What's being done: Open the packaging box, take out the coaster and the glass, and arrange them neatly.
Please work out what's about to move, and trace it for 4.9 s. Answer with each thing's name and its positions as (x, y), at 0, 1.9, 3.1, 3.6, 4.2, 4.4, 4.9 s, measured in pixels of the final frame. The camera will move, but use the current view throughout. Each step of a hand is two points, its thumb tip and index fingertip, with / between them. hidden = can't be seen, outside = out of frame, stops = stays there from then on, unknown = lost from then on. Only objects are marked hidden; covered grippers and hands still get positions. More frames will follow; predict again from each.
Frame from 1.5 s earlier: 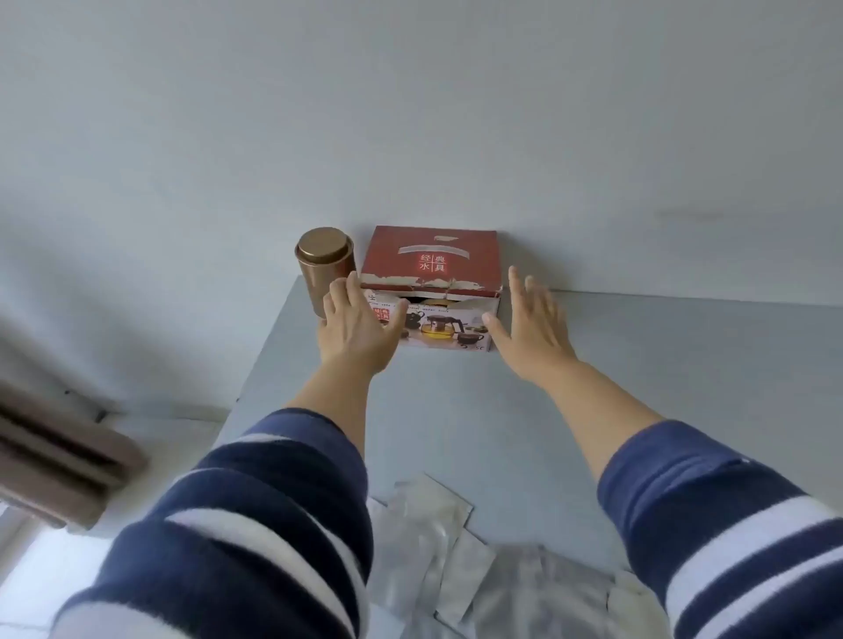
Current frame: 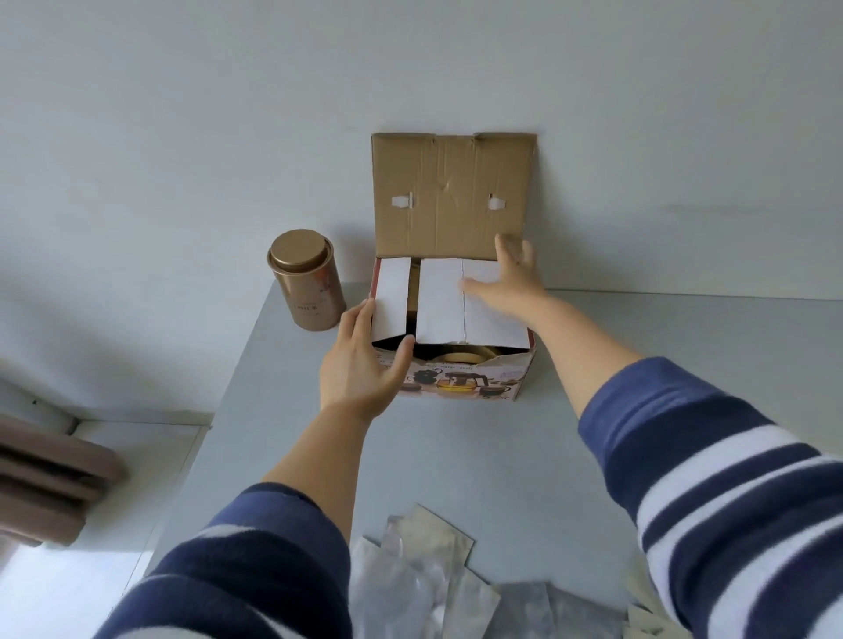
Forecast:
round wooden coaster: hidden (410, 287) (572, 271) (644, 317) (640, 305) (640, 306) (667, 374)
round wooden coaster: hidden (410, 300) (567, 285) (638, 328) (634, 312) stops
round wooden coaster: hidden (456, 355) (694, 305) (728, 322) (723, 309) (721, 308) (758, 384)
round wooden coaster: hidden hidden (697, 318) (734, 330) (730, 313) stops
left hand: (407, 332)/(370, 295) (393, 307)/(399, 310) (546, 275)/(550, 295) (628, 321)/(629, 334) (661, 311)/(592, 314) (666, 326)/(602, 306) (690, 394)/(618, 359)
right hand: (458, 279)/(498, 232) (460, 362)/(466, 358) (722, 310)/(733, 324) (754, 327)/(746, 332) (711, 318)/(759, 310) (705, 327)/(750, 312) (746, 408)/(796, 378)

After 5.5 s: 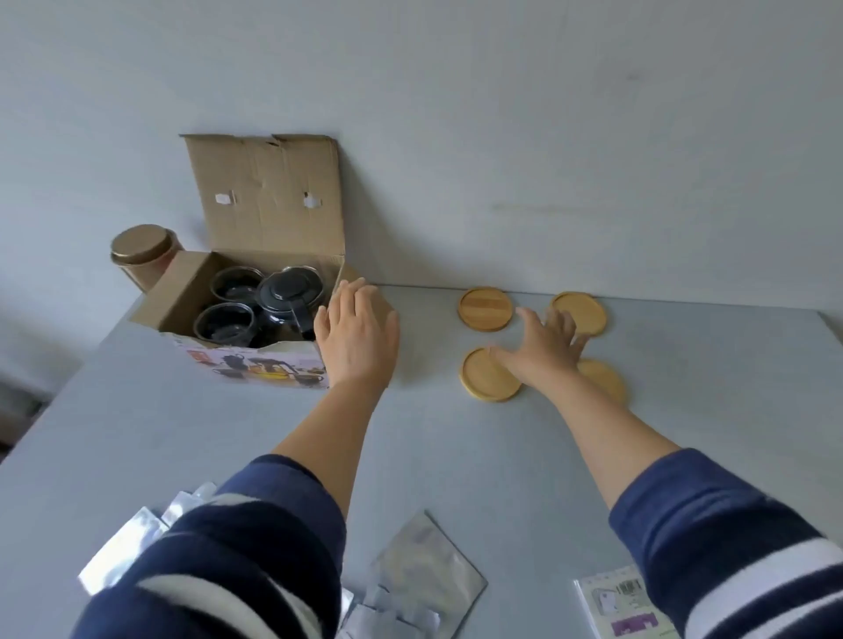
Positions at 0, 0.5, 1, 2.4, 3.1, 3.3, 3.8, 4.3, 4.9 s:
glass cup with black handle: (225, 324) (225, 324) (232, 325) (480, 297) stops
glass cup with black handle: (238, 283) (238, 283) (237, 284) (587, 301) stops
glass cup with black handle: hidden hidden hidden (240, 335) (240, 335) (240, 335) (240, 335) (231, 330) (229, 316)
glass cup with black handle: hidden hidden hidden (241, 298) (241, 298) (241, 298) (241, 298) (237, 303) (246, 227)
left hand: (389, 308)/(371, 285) (239, 337)/(182, 319) (248, 334)/(189, 318) (496, 308)/(464, 280) (475, 297)/(441, 266) (407, 272)/(405, 254) (243, 325)/(193, 287) (240, 335)/(198, 294) (236, 334)/(226, 304)
right hand: (486, 344)/(521, 309) (238, 296)/(273, 262) (206, 300)/(263, 285) (560, 291)/(609, 300) (541, 308)/(622, 275) (496, 297)/(545, 256) (276, 274)/(290, 251) (226, 311)/(269, 299) (218, 238)/(269, 237)

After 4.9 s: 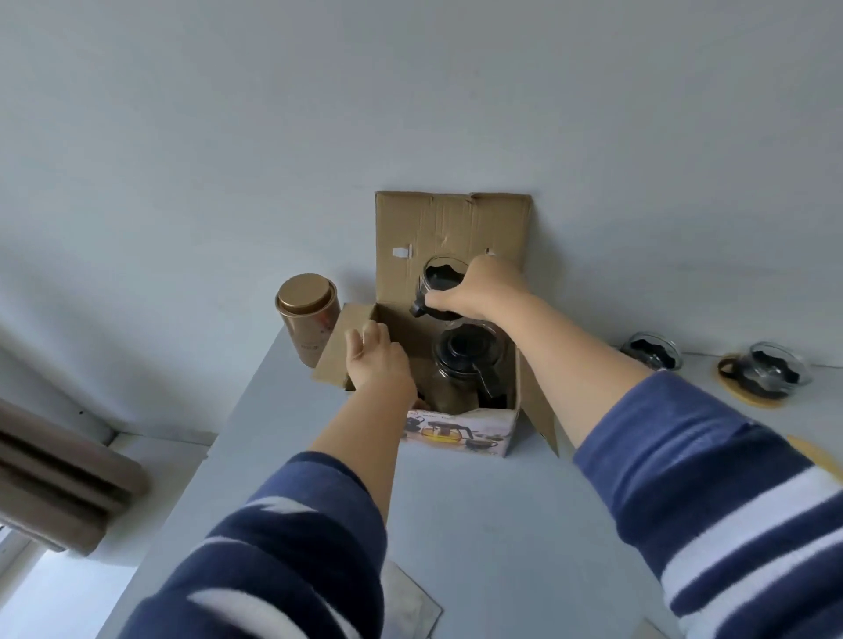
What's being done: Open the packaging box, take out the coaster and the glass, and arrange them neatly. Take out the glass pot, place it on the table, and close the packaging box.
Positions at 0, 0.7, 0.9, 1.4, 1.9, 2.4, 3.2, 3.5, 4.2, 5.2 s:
red cardboard packaging box: (441, 375) (441, 375) (441, 375) (441, 375) (441, 375) (441, 375) (441, 375) (423, 380) (396, 404) (386, 414)
glass cup with black handle: (408, 375) (415, 359) (465, 348) (688, 425) (703, 437) (693, 439) stops
glass cup with black handle: (444, 286) (549, 343) (611, 361) (812, 447) (816, 459) stops
glass teapot with black lid: (468, 365) (468, 365) (468, 365) (468, 365) (468, 365) (468, 365) (461, 358) (460, 331) (575, 358) (586, 354)
left hand: (407, 393)/(390, 358) (435, 381)/(400, 342) (489, 371)/(450, 310) (724, 457)/(670, 386) (732, 457)/(688, 393) (613, 367)/(584, 329) (352, 380)/(360, 350) (345, 389)/(346, 360) (299, 417)/(307, 384) (297, 417)/(311, 385)
right hand: (421, 297)/(462, 296) (522, 349)/(577, 340) (584, 361)/(641, 361) (787, 439)/outside (791, 453)/outside (717, 410)/(750, 379) (480, 373)/(499, 377) (487, 317)/(506, 345) (583, 366)/(606, 381) (527, 409)/(536, 398)

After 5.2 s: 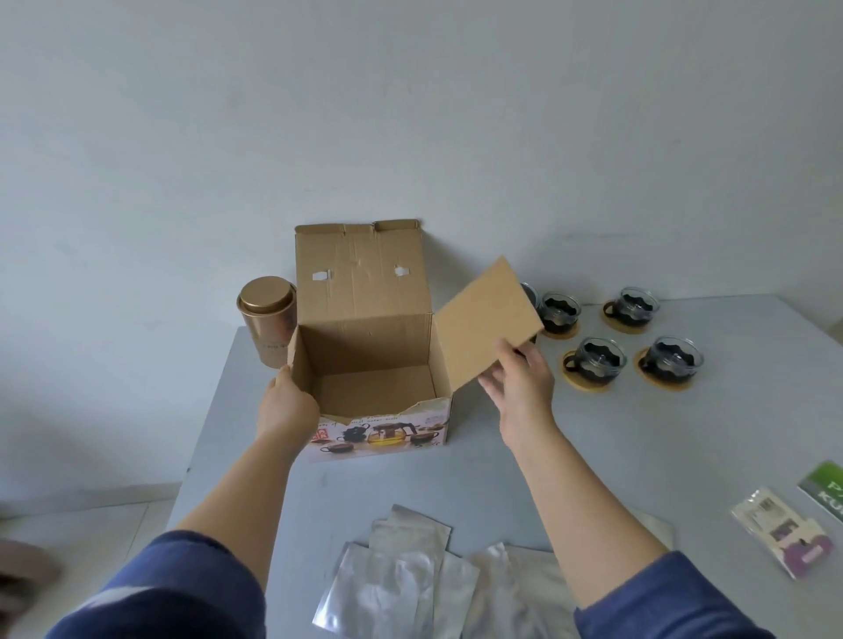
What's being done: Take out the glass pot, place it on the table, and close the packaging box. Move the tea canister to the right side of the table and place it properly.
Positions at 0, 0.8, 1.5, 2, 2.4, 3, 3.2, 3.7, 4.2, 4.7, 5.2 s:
red cardboard packaging box: (371, 382) (396, 372) (391, 329) (387, 324) (397, 323) stops
gold tea canister: (269, 319) (269, 319) (269, 319) (269, 319) (269, 319) (273, 316) (269, 327) (332, 349) (628, 310) (735, 278) (696, 287)
left hand: (289, 401)/(292, 374) (358, 390)/(337, 352) (334, 324)/(328, 296) (331, 341)/(327, 298) (304, 406)/(264, 377) (326, 470)/(262, 418) (326, 471)/(262, 417) (335, 450)/(290, 424) (568, 439)/(510, 401) (618, 435)/(536, 393) (622, 430)/(535, 392)
right hand: (492, 342)/(496, 333) (434, 258)/(460, 265) (453, 311)/(443, 293) (449, 339)/(441, 312) (300, 338)/(285, 311) (244, 331)/(294, 294) (237, 338)/(285, 299) (306, 367)/(344, 314) (616, 317)/(639, 281) (715, 276)/(756, 258) (686, 295)/(723, 271)

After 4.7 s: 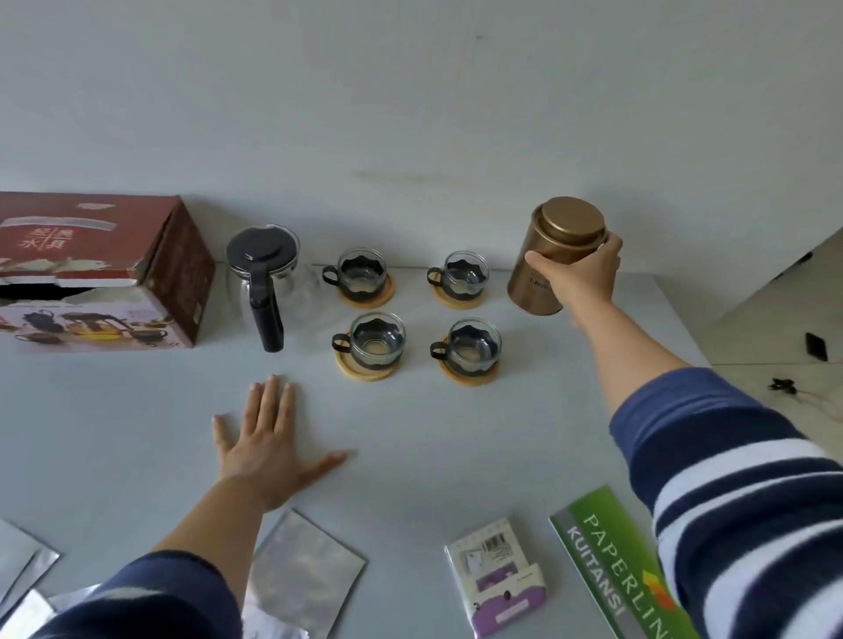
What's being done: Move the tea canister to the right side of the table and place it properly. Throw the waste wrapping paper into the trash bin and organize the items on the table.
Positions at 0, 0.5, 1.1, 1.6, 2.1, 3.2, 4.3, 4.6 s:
gold tea canister: (556, 256) (536, 261) stops
bunch of silver foil wrappers: (270, 586) (270, 586) (270, 586) (243, 539) (275, 551) (338, 569) outside outside
left hand: (347, 445)/(287, 379) (345, 442)/(285, 378) (240, 452)/(210, 402) outside outside outside outside outside
right hand: (527, 251)/(591, 232) (518, 270)/(574, 244) (414, 393)/(456, 332) outside/(287, 558) outside/(260, 638) outside outside outside

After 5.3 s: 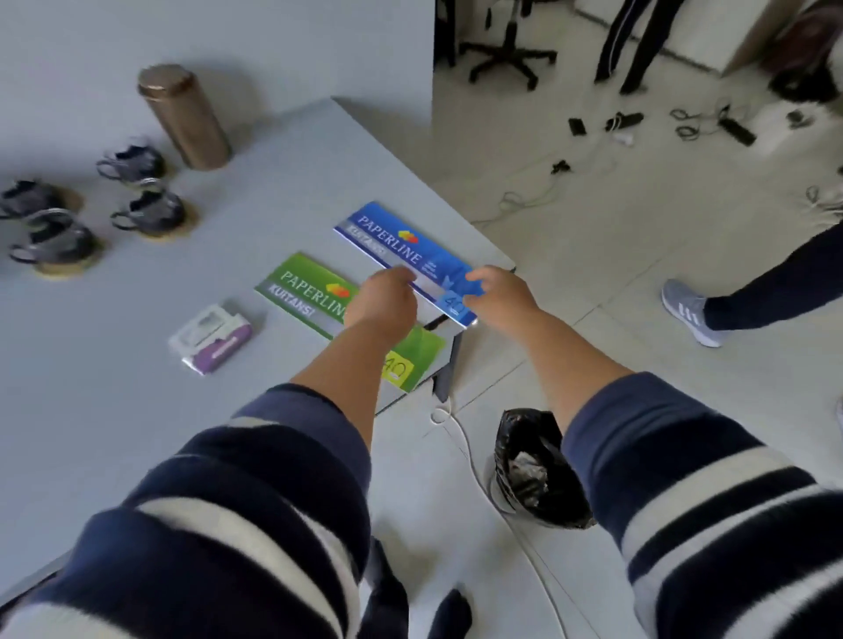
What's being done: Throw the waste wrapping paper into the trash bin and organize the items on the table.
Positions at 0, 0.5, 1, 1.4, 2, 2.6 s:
small purple and white packet: (211, 339) (227, 333) (246, 258) (269, 213) (277, 173) (269, 122)
green Paperline receipt book: (345, 316) (360, 336) (348, 312) (338, 299) (349, 270) (319, 208)
blue Paperline receipt book: (410, 261) (410, 261) (410, 261) (393, 256) (401, 256) (340, 180)
left hand: (399, 285)/(414, 275) (249, 328)/(193, 322) (217, 249)/(235, 266) (248, 206)/(254, 228) (261, 171)/(276, 192) (257, 123)/(260, 136)
right hand: (468, 300)/(466, 281) (319, 327)/(360, 275) (306, 275)/(313, 253) (365, 234)/(375, 216) (369, 203)/(372, 200) (288, 123)/(300, 128)

